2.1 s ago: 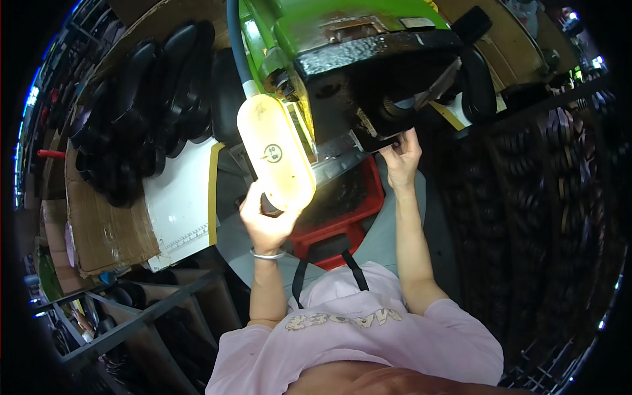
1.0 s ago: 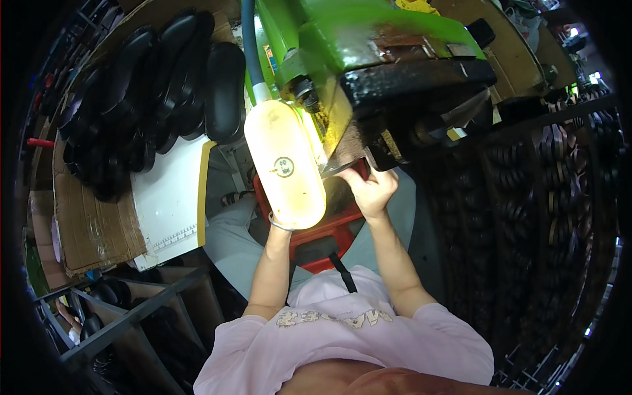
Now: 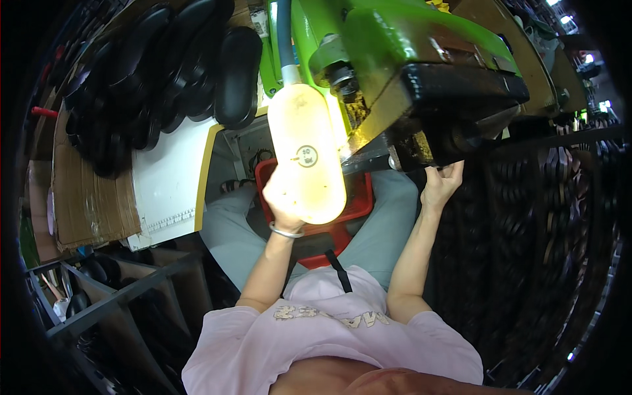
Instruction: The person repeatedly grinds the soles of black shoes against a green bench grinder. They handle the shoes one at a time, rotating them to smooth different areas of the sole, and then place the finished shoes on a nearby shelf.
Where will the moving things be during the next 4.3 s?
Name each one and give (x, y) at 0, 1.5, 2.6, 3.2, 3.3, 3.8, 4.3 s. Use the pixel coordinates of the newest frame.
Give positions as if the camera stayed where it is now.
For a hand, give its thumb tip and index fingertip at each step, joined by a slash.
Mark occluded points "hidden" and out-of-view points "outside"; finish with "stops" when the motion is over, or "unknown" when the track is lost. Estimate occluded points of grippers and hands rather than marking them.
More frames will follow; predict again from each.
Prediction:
black shoe sole: (365, 163) (340, 172) (326, 202) (354, 170) (354, 171) (306, 194) (399, 230)
left hand: (314, 179)/(304, 166) (352, 177)/(333, 166) (334, 211)/(320, 191) (302, 195)/(296, 185) (301, 198)/(292, 180) (295, 209)/(289, 189) (248, 151)/(242, 144)
right hand: (421, 155)/(450, 138) (362, 156)/(366, 145) (340, 214)/(347, 173) (418, 171)/(414, 140) (409, 170)/(411, 140) (353, 197)/(371, 164) (442, 255)/(461, 217)

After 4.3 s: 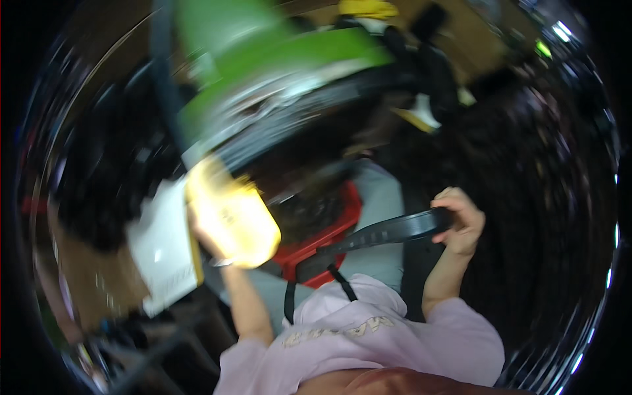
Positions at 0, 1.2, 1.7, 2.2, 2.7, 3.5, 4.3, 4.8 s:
black shoe sole: hidden (315, 191) (266, 216) (321, 179) (318, 181) (330, 180) (315, 187) (313, 191)
left hand: (222, 200)/(215, 194) (280, 237)/(260, 214) (251, 252)/(232, 237) (288, 206)/(280, 193) (313, 196)/(300, 188) (266, 224)/(247, 222) (300, 214)/(282, 196) (324, 203)/(299, 189)
right hand: (426, 246)/(434, 202) (364, 164)/(379, 125) (322, 182)/(337, 143) (299, 199)/(312, 173) (339, 173)/(338, 153) (365, 166)/(395, 126) (309, 206)/(322, 169) (350, 171)/(353, 159)

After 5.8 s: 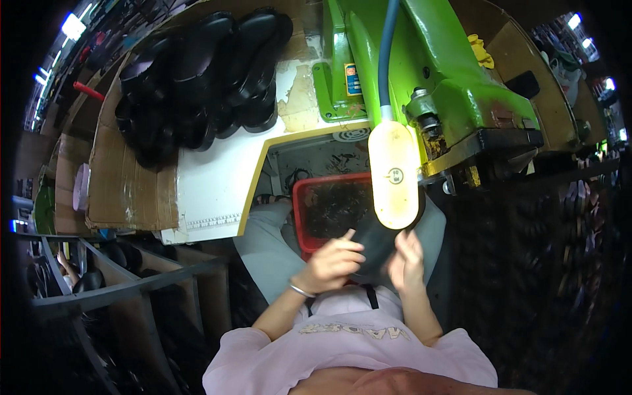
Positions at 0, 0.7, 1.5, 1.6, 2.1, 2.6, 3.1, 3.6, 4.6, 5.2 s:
black shoe sole: (380, 237) (513, 133) hidden hidden hidden hidden hidden hidden hidden hidden
black shoe sole: (255, 53) (231, 75) (392, 206) (396, 195) (338, 202) (405, 184) (397, 191) (414, 191) (351, 200) (394, 192)
left hand: (346, 265)/(355, 264) (230, 80)/(222, 67) (346, 238)/(329, 216) (353, 224)/(339, 204) (316, 224)/(298, 202) (354, 196)/(349, 184) (388, 201)/(376, 190) (380, 205)/(368, 192) (345, 212)/(338, 193) (395, 207)/(380, 191)
right hand: (399, 235)/(405, 210) (528, 148)/(531, 143) (440, 200)/(455, 171) (443, 190)/(462, 163) (409, 191)/(430, 163) (384, 191)/(411, 174) (416, 188)/(417, 173) (472, 180)/(494, 169) (380, 205)/(411, 180) (426, 195)/(433, 185)

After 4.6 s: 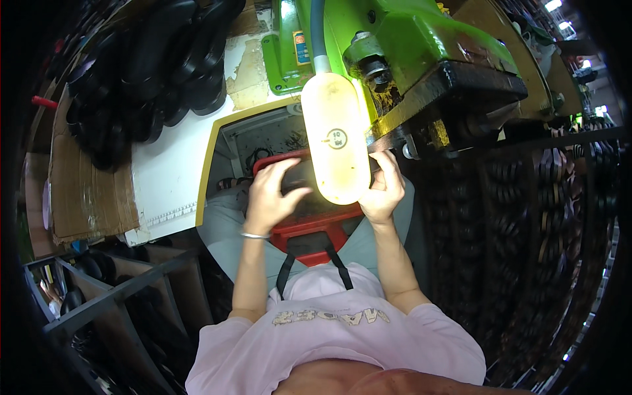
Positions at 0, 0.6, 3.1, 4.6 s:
black shoe sole: (306, 176) (354, 164) hidden hidden
black shoe sole: (208, 36) (208, 36) (259, 215) (360, 201)
left hand: (302, 189)/(293, 170) (355, 180)/(338, 164) (246, 245)/(228, 242) (313, 241)/(294, 226)
right hand: (337, 179)/(370, 150) (389, 165)/(397, 155) unknown

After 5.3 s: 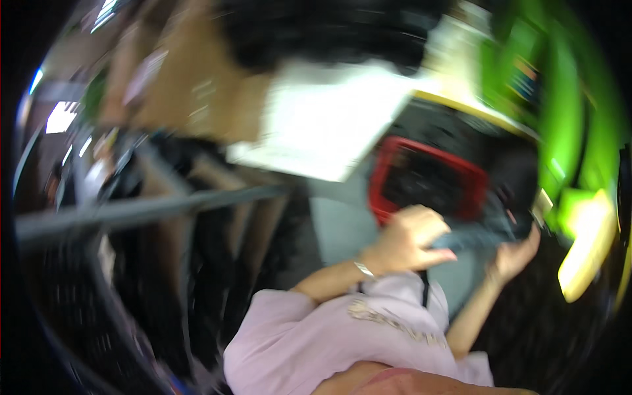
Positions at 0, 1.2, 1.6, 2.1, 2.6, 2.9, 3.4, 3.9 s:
black shoe sole: (474, 235) (478, 201) (519, 211) (495, 205) (526, 221) (508, 220) (469, 200) (495, 205)
left hand: (449, 259)/(441, 232) (440, 207)/(424, 179) (479, 213)/(482, 194) (505, 221)/(503, 201) (490, 216)/(496, 194) (458, 209)/(450, 195) (443, 202)/(446, 186) (502, 228)/(493, 200)
right hand: (501, 239)/(534, 225) (513, 222)/(553, 212) (503, 216)/(535, 215) (498, 217)/(504, 201) (546, 238)/(565, 233) (536, 240)/(561, 230) (504, 223)/(534, 217) (507, 214)/(511, 201)

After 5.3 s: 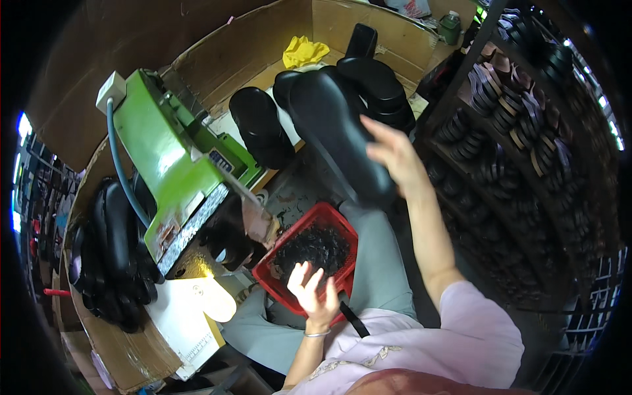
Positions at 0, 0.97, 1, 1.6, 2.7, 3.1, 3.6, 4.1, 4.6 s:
black shoe sole: (117, 227) (125, 211) (124, 215) (300, 252) (262, 273) (304, 231) (307, 232) (281, 264) (299, 240)
left hand: (328, 280)/(319, 272) (140, 250)/(126, 252) (137, 260)/(122, 263) (282, 297)/(257, 288) (274, 278)/(261, 272) (304, 248)/(288, 242) (284, 265)/(264, 262) (258, 297)/(244, 298) (285, 267)/(264, 257)
right hand: (370, 151)/(364, 121) (338, 196)/(334, 190) (337, 200)/(333, 195) (325, 228)/(343, 175) (278, 257)/(283, 230) (315, 232)/(312, 214) (345, 203)/(357, 176) (318, 236)/(325, 197) (294, 250)/(291, 226)

